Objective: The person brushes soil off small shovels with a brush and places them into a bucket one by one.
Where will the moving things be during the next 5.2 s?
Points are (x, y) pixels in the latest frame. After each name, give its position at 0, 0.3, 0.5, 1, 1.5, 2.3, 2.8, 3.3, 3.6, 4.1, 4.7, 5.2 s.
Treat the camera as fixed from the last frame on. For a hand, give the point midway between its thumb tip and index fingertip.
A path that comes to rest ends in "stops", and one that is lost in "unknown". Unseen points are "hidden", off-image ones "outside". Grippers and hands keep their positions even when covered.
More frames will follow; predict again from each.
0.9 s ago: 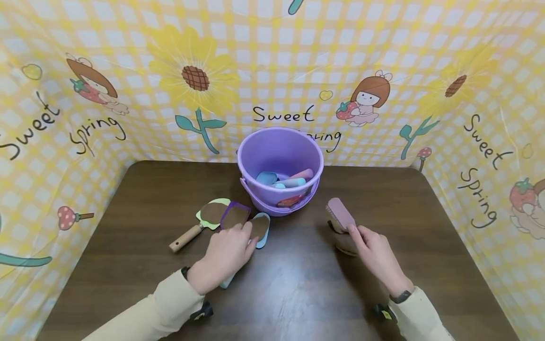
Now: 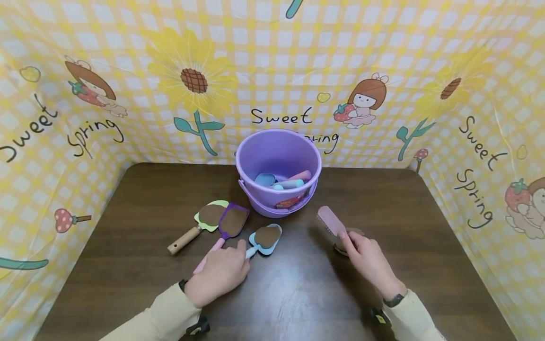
pink cleaning brush: (333, 224) (325, 228) (317, 232) (305, 234) (314, 229) (319, 227) (311, 229) (320, 225) (312, 225) (316, 223) (318, 223) (321, 220)
light blue toy shovel: (254, 249) (264, 249) (275, 246) (291, 238) (294, 234) (294, 241) (294, 235) stops
left hand: (235, 255) (244, 255) (253, 253) (274, 245) (276, 245) (277, 250) (278, 246) stops
right hand: (333, 241) (326, 246) (320, 250) (308, 252) (313, 246) (317, 244) (314, 247) (318, 242) (315, 241) (316, 242) (319, 241) (322, 238)

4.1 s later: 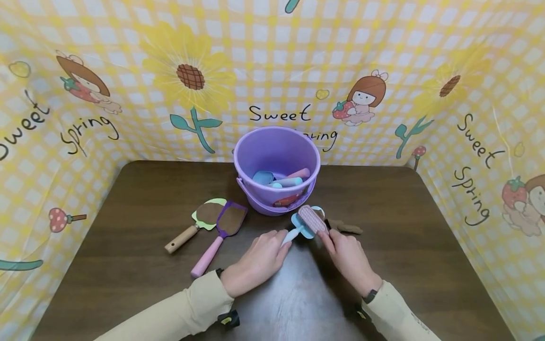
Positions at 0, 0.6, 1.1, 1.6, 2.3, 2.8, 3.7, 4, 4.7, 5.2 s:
pink cleaning brush: (314, 222) (317, 221) (320, 218) (328, 212) (327, 215) (337, 211) (345, 211) (346, 210) (313, 228) (320, 220)
right hand: (314, 240) (317, 239) (321, 236) (327, 233) (327, 233) (336, 228) (344, 227) (345, 227) (317, 245) (323, 238)

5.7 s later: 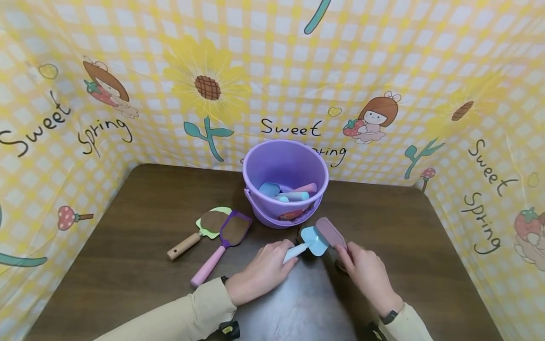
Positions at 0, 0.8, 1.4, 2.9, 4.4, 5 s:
pink cleaning brush: (332, 234) (320, 240) (322, 240) (324, 234) (342, 228) (346, 224)
right hand: (331, 254) (324, 258) (328, 258) (326, 255) (340, 249) (342, 244)

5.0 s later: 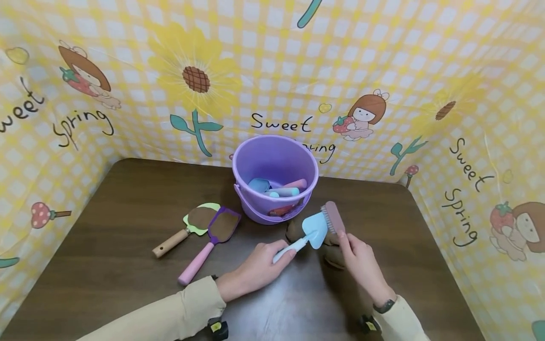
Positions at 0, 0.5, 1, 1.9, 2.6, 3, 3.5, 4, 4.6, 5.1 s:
pink cleaning brush: (336, 220) (343, 220) (342, 223) (339, 229) (334, 228) (329, 228) (326, 230) (322, 235) (319, 236) (314, 237)
light blue toy shovel: (303, 241) (304, 235) (280, 194) (263, 187) stops
purple shovel with pink handle: (211, 243) (211, 243) (211, 243) (211, 243) (211, 243) (211, 243) (217, 237) (213, 242) (214, 241) (236, 251)
left hand: (284, 252) (278, 242) (255, 198) (249, 179) (246, 180) (224, 216) (206, 251) (197, 252) (200, 244) (220, 254)
right hand: (331, 240) (338, 240) (339, 243) (338, 249) (332, 249) (328, 247) (324, 247) (322, 252) (320, 253) (317, 254)

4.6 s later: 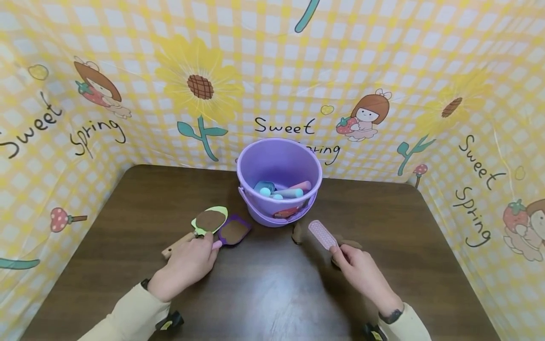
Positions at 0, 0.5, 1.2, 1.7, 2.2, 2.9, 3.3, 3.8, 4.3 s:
pink cleaning brush: (324, 237) (319, 238) (307, 238) (303, 245) (317, 239) (316, 239) (308, 242) (314, 235) (314, 236)
purple shovel with pink handle: (221, 242) (241, 253) (278, 250) (289, 247) (291, 247) (294, 247) (291, 243) (294, 243) (298, 243)
left hand: (207, 246) (225, 256) (257, 258) (272, 255) (273, 256) (278, 254) (278, 249) (280, 249) (284, 250)
right hand: (325, 254) (322, 255) (312, 255) (308, 262) (319, 258) stops

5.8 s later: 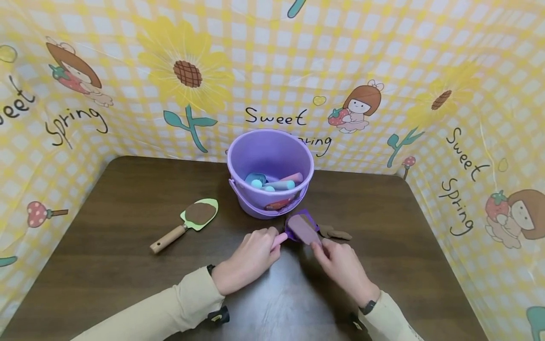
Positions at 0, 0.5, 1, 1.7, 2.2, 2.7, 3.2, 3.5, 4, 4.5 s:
pink cleaning brush: (305, 231) (306, 232) (309, 229) (307, 231) (307, 226) (311, 224) (307, 228) (315, 223) (310, 227) (319, 221)
right hand: (310, 250) (307, 253) (310, 249) (311, 247) (313, 245) (316, 242) (315, 243) (320, 241) (317, 243) (323, 239)

